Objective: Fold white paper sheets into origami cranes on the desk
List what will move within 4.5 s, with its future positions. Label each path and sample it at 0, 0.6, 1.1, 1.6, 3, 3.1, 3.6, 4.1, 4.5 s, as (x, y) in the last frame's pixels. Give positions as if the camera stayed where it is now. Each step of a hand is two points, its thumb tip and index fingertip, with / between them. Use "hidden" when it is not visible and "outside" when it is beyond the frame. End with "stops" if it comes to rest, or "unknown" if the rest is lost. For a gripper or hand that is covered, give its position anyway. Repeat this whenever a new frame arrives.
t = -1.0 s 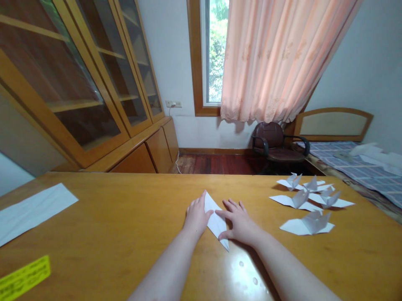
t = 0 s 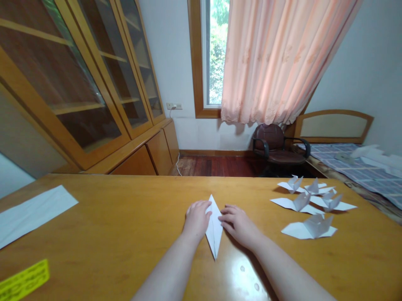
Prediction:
partly folded white origami paper: (214, 224) (219, 219) (220, 218) (220, 221) (222, 211) stops
left hand: (210, 212)/(211, 204) (211, 212)/(209, 208) (214, 209)/(214, 209) (215, 209)/(218, 210) (218, 217)/(217, 214) (219, 217)/(217, 215) (218, 217)/(219, 216) (217, 217)/(220, 217) (216, 216)/(216, 203)
right hand: (223, 223)/(218, 221) (227, 215)/(223, 217) (225, 218)/(222, 217) (224, 220)/(222, 217) (229, 217)/(228, 220) (226, 217)/(229, 221) (228, 216)/(231, 220) (230, 215)/(229, 214) (231, 215)/(228, 204)

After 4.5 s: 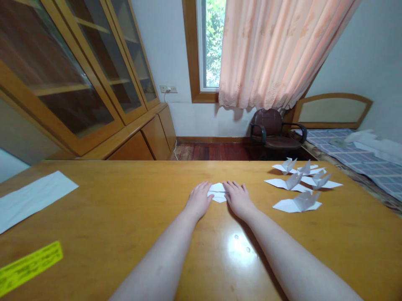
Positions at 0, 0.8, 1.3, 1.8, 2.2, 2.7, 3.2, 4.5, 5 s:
left hand: (213, 195)/(213, 184) (215, 197)/(212, 194) (213, 194)/(212, 192) (217, 198)/(219, 193) (219, 200)/(220, 191) (217, 196)/(219, 197) (214, 196)/(215, 185) (215, 199)/(210, 193) (215, 200)/(212, 189)
right hand: (227, 194)/(224, 185) (221, 199)/(221, 198) (221, 199)/(219, 200) (219, 203)/(215, 197) (220, 198)/(218, 198) (222, 196)/(223, 200) (224, 195)/(226, 190) (222, 201)/(221, 196) (220, 203)/(222, 184)

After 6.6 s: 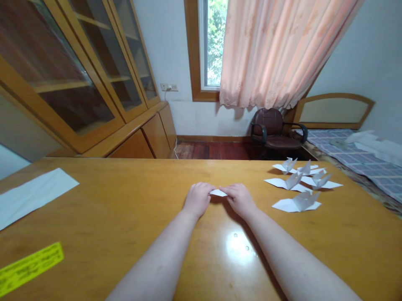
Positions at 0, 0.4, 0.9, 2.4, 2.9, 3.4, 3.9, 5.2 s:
left hand: (209, 194)/(216, 191) (211, 192)/(214, 191) (217, 200)/(217, 185) (209, 193)/(214, 184) (205, 195)/(213, 182) (212, 192)/(212, 189) (211, 192)/(214, 186) (219, 201)/(218, 186)
right hand: (226, 194)/(218, 190) (223, 198)/(212, 193) (216, 204)/(216, 186) (222, 197)/(219, 195) (224, 195)/(218, 192) (223, 197)/(218, 192) (221, 198)/(220, 188) (220, 198)/(215, 194)

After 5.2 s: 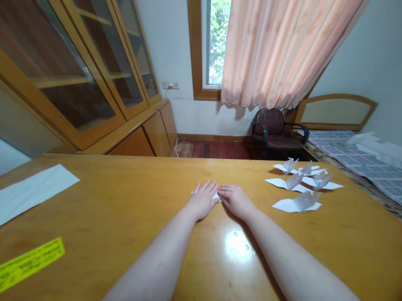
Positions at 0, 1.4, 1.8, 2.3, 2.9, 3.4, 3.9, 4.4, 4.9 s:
right hand: (220, 197)/(215, 193) (220, 197)/(216, 191) (222, 195)/(222, 196) (222, 198)/(221, 195) (222, 195)/(222, 195) (221, 196)/(221, 196) (221, 195)/(221, 196) (221, 196)/(222, 199) (223, 195)/(223, 199)

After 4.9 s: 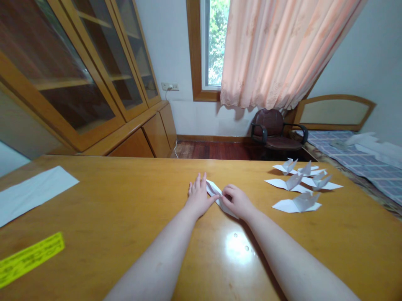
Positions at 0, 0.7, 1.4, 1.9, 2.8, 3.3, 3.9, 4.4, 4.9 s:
partly folded white origami paper: (219, 197) (218, 193) (220, 197) (220, 196) (219, 187) (219, 188) stops
left hand: (218, 196)/(205, 174) (215, 192)/(198, 168) (218, 194)/(207, 170) (208, 183)/(209, 172) (208, 183)/(205, 171) (207, 183)/(209, 174) (207, 182)/(208, 177) stops
right hand: (222, 196)/(223, 200) (221, 194)/(221, 191) (219, 197)/(218, 196) (221, 196)/(218, 194) (223, 192)/(222, 193) (224, 193)/(222, 194) stops

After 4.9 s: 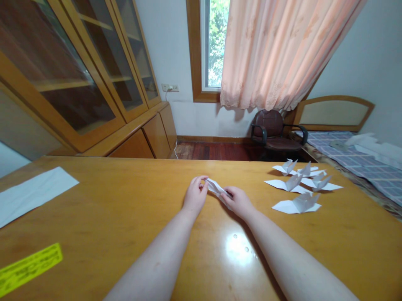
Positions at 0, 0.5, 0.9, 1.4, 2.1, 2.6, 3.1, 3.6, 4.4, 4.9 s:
left hand: (207, 183)/(208, 178) (206, 183)/(208, 178) (206, 183)/(208, 179) (206, 184)/(207, 178) (206, 184)/(207, 179) (207, 184)/(208, 179) (208, 184)/(203, 173) (219, 193)/(218, 189) stops

